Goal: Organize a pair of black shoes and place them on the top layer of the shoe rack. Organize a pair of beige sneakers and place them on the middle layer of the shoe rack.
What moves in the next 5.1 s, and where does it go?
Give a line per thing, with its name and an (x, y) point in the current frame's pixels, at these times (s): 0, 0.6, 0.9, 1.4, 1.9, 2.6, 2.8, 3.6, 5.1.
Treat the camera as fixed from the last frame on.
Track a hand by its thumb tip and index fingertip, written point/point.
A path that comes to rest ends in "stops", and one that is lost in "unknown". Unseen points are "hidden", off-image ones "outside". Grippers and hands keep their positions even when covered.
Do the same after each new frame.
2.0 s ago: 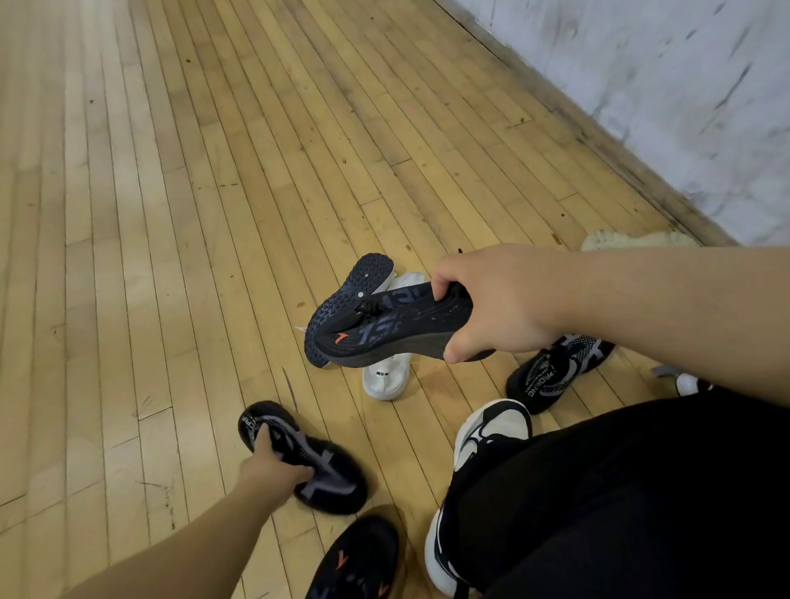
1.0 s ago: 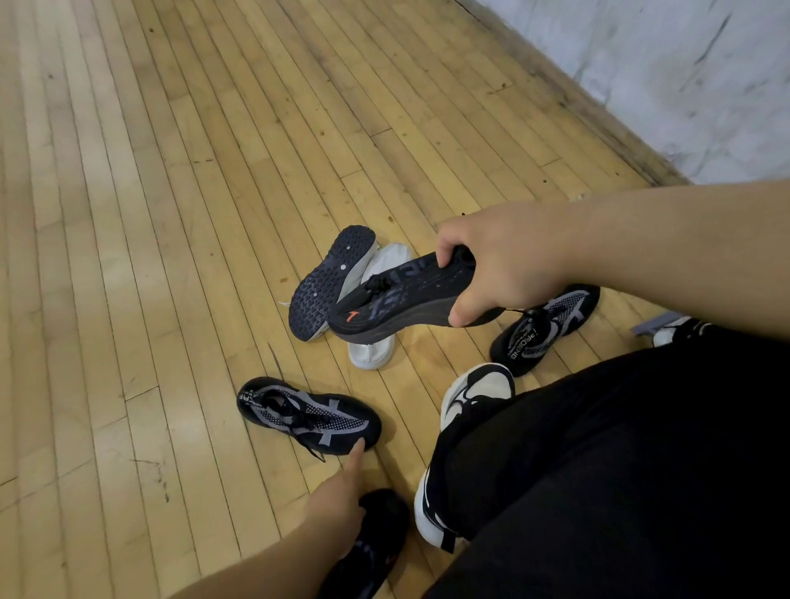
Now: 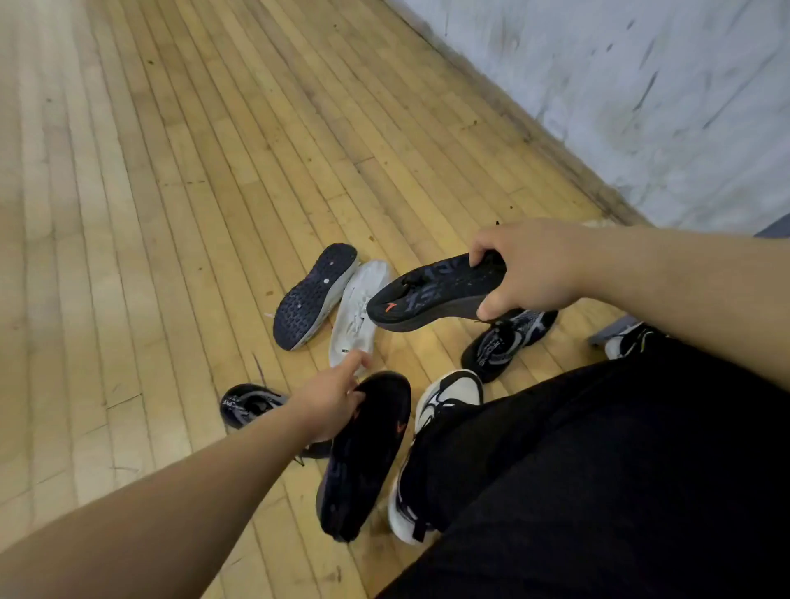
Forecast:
black shoe with orange logo: (434, 294) outside outside outside outside outside outside outside outside
black shoe with orange logo: (364, 455) outside outside outside outside outside outside outside outside
left hand: (359, 392)/(369, 371) outside unknown

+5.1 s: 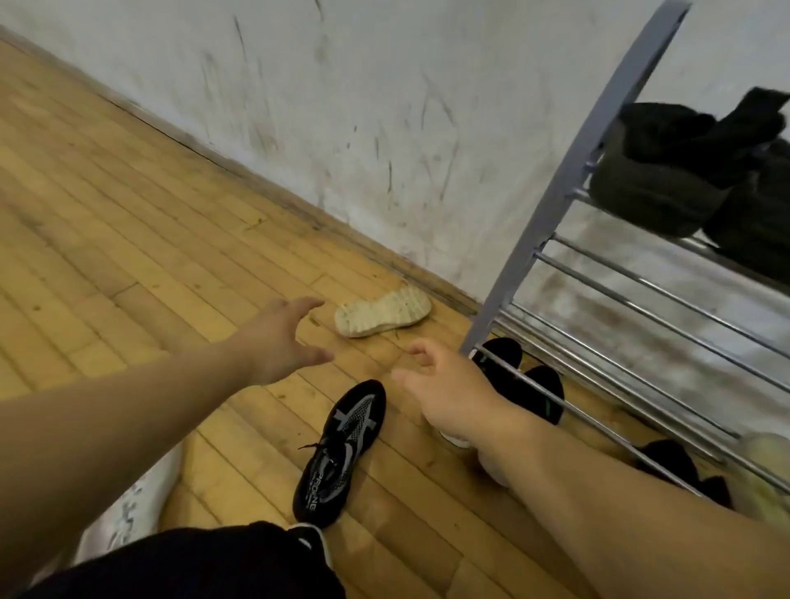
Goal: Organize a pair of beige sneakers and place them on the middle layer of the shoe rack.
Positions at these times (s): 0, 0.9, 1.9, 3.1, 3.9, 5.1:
beige sneaker with pink trim: (383, 312) (390, 314) (312, 380) outside outside outside
left hand: (337, 355)/(322, 298) (363, 336)/(360, 303) (293, 397)/(284, 379) unknown
right hand: (389, 362)/(401, 343) (368, 382)/(386, 370) (305, 382)/(318, 359) unknown

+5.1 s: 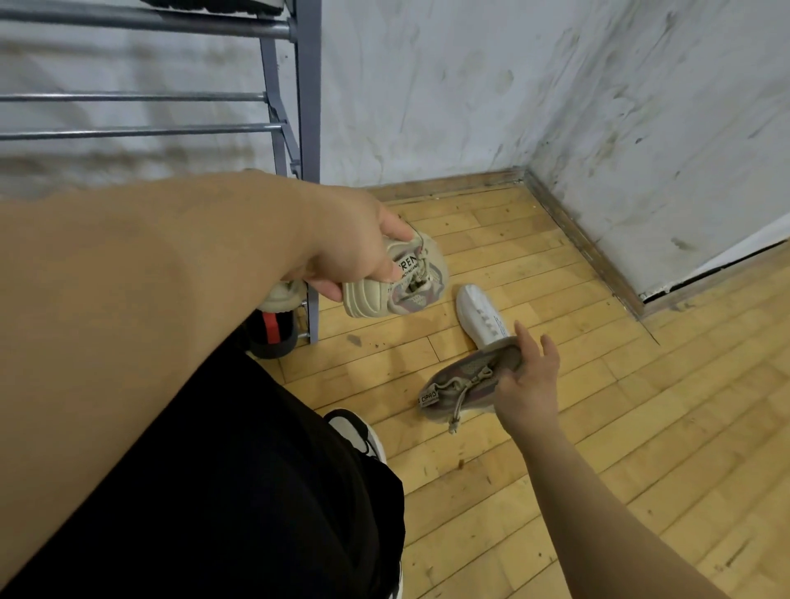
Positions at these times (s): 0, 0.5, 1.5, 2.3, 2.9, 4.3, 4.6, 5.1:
beige sneaker with pink trim: (401, 275) (434, 192) hidden outside outside outside (5, 145) (3, 133)
beige sneaker with pink trim: (472, 380) (474, 307) (53, 350) (124, 296) (143, 243) (142, 222) (175, 149) (195, 139)
left hand: (401, 266)/(420, 227) (412, 207)/(436, 130) unknown
right hand: (508, 369)/(516, 325) (540, 255)/(557, 215) (18, 129)/outside (164, 170)/(134, 133) (166, 113)/(173, 92) (126, 209)/(144, 164) (162, 146)/(176, 99) (145, 226)/(191, 132)

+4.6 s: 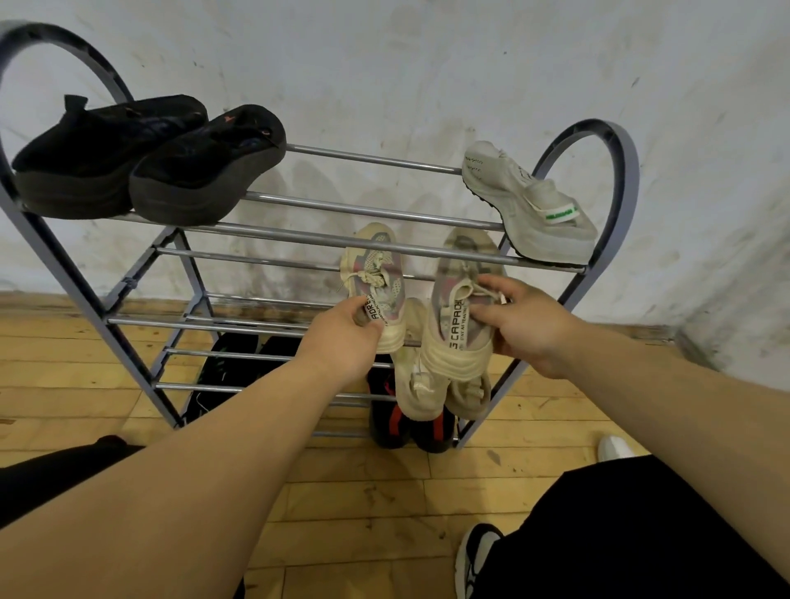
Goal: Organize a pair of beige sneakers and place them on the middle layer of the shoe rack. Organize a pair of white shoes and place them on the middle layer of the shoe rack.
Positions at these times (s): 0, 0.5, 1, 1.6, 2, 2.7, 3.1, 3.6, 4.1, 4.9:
beige sneaker with pink trim: (374, 287) (375, 281) (424, 282) stops
beige sneaker with pink trim: (463, 305) (473, 300) (480, 286) (489, 294) stops
white knit shoe: (615, 450) (615, 450) (615, 450) (615, 450) (644, 501) (633, 494) (624, 464) (342, 362) (244, 335) (275, 272)
left hand: (377, 316)/(362, 290) (402, 334)/(379, 285) (447, 334)/(420, 286) (564, 401)/(557, 352) (596, 445)/(587, 394) (549, 446)/(542, 401) (580, 450)/(535, 373) (292, 351)/(284, 340) (239, 372)/(221, 300) (266, 289)/(257, 252)
right hand: (466, 307)/(472, 277) (438, 350)/(465, 291) (469, 333)/(485, 303) (613, 431)/(620, 410) (642, 522)/(679, 507) (628, 506)/(645, 499) (628, 423)/(641, 427) (339, 356)/(341, 315) (249, 427)/(275, 321) (266, 333)/(291, 260)

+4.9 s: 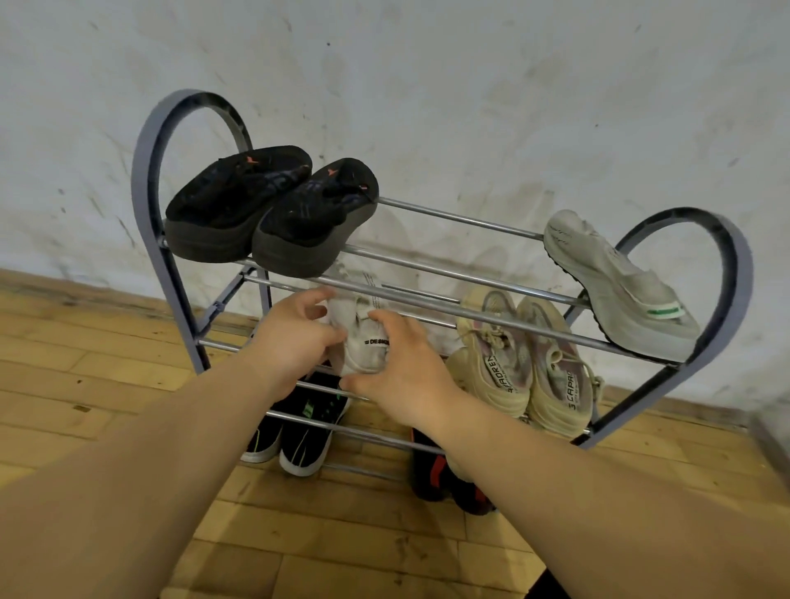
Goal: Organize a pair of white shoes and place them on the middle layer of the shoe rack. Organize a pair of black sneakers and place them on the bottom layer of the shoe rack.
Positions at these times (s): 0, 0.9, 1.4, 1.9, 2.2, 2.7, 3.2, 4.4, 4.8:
black sneaker with gray mesh: hidden hidden hidden outside outside outside outside (113, 519) (81, 516)
black sneaker with gray mesh: hidden (146, 506) (146, 506) (146, 506) (146, 506) (146, 506) (146, 506) (174, 496) (170, 467)
white knit shoe: (358, 321) (338, 325) (344, 317) stops
left hand: (348, 336)/(342, 297) (310, 372)/(307, 338) (32, 471)/(71, 401) outside outside outside outside (108, 569)/(118, 513) (94, 539)/(94, 495)
right hand: (342, 379)/(371, 308) (334, 382)/(346, 330) (163, 507)/(188, 471) (2, 590)/(32, 554) outside/(12, 586) outside outside (169, 525)/(168, 475) (199, 485)/(154, 448)

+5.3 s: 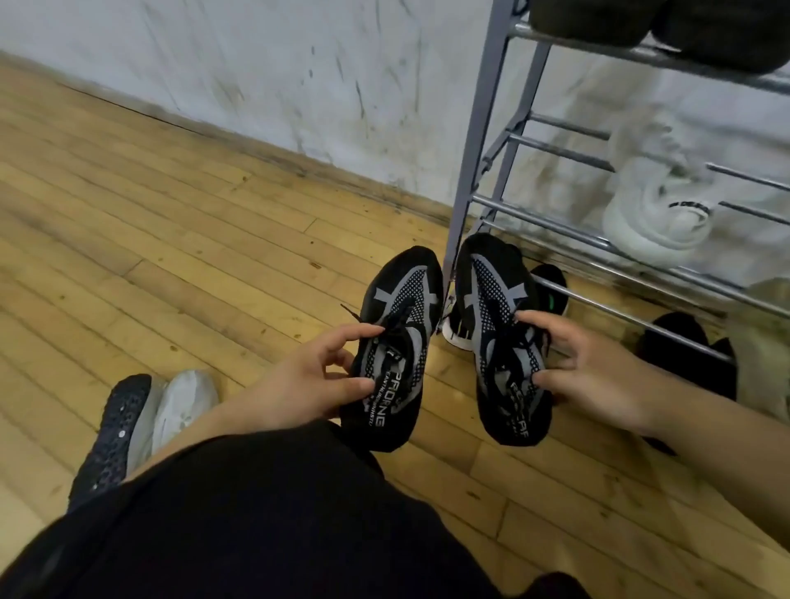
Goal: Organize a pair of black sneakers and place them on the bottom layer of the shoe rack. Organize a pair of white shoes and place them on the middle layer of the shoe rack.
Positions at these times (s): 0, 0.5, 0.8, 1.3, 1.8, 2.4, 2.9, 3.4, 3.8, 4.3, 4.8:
black sneaker with gray mesh: (393, 348) (449, 343) (457, 348) (485, 310) (507, 263) (496, 255) stops
black sneaker with gray mesh: (504, 340) (553, 323) (550, 317) (557, 315) (558, 293) (552, 270) (552, 281) stops
white knit shoe: (183, 410) (183, 410) (183, 410) (183, 410) (183, 410) (183, 410) (183, 410) (183, 410) (217, 389) (381, 226) (585, 182)
left hand: (372, 387)/(383, 330) (433, 398)/(453, 346) (441, 406)/(458, 346) (472, 347)/(489, 296) (502, 328)/(484, 272) (485, 291)/(471, 258) (448, 309)/(434, 267) (213, 415)/(152, 401) (235, 415)/(188, 381) (349, 286)/(344, 176) (558, 253)/(532, 159)
right hand: (529, 378)/(510, 310) (572, 350)/(574, 290) (562, 345)/(568, 284) (571, 342)/(578, 284) (575, 292)/(589, 257) (572, 270)/(572, 250) (521, 326)/(539, 291) (253, 370)/(261, 349) (265, 369)/(267, 338) (509, 261)/(485, 210) (693, 306)/(707, 205)

